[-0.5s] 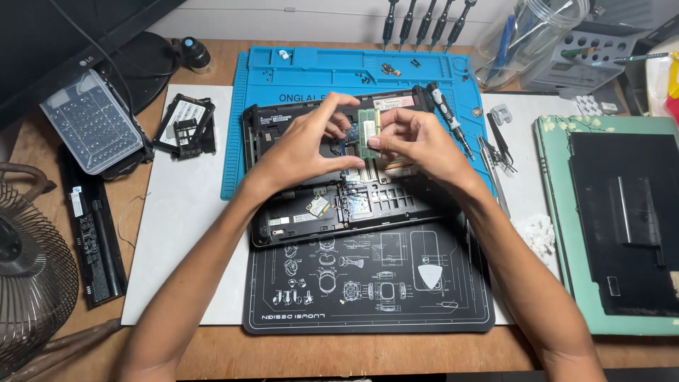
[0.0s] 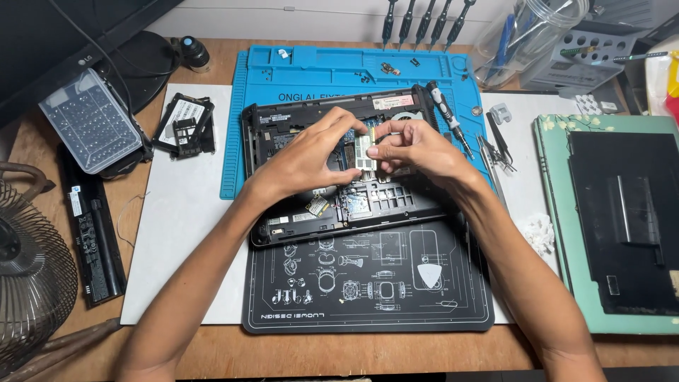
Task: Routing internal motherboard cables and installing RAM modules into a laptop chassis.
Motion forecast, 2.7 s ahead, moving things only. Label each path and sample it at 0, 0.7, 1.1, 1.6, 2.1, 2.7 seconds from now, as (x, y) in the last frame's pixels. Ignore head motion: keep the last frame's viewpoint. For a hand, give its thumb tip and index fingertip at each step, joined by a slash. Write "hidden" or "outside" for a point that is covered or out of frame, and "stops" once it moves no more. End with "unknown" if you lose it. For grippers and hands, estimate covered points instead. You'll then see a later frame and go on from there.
left hand: (357, 178)/(364, 134) (359, 185)/(363, 155) (354, 183)/(357, 157) (355, 184)/(360, 156) (359, 182)/(360, 158) (354, 184)/(359, 144)
right hand: (368, 157)/(365, 142) (415, 113)/(418, 94) (403, 122)/(403, 112) (378, 156)/(376, 156) (380, 152)/(373, 152) (348, 164)/(373, 153)

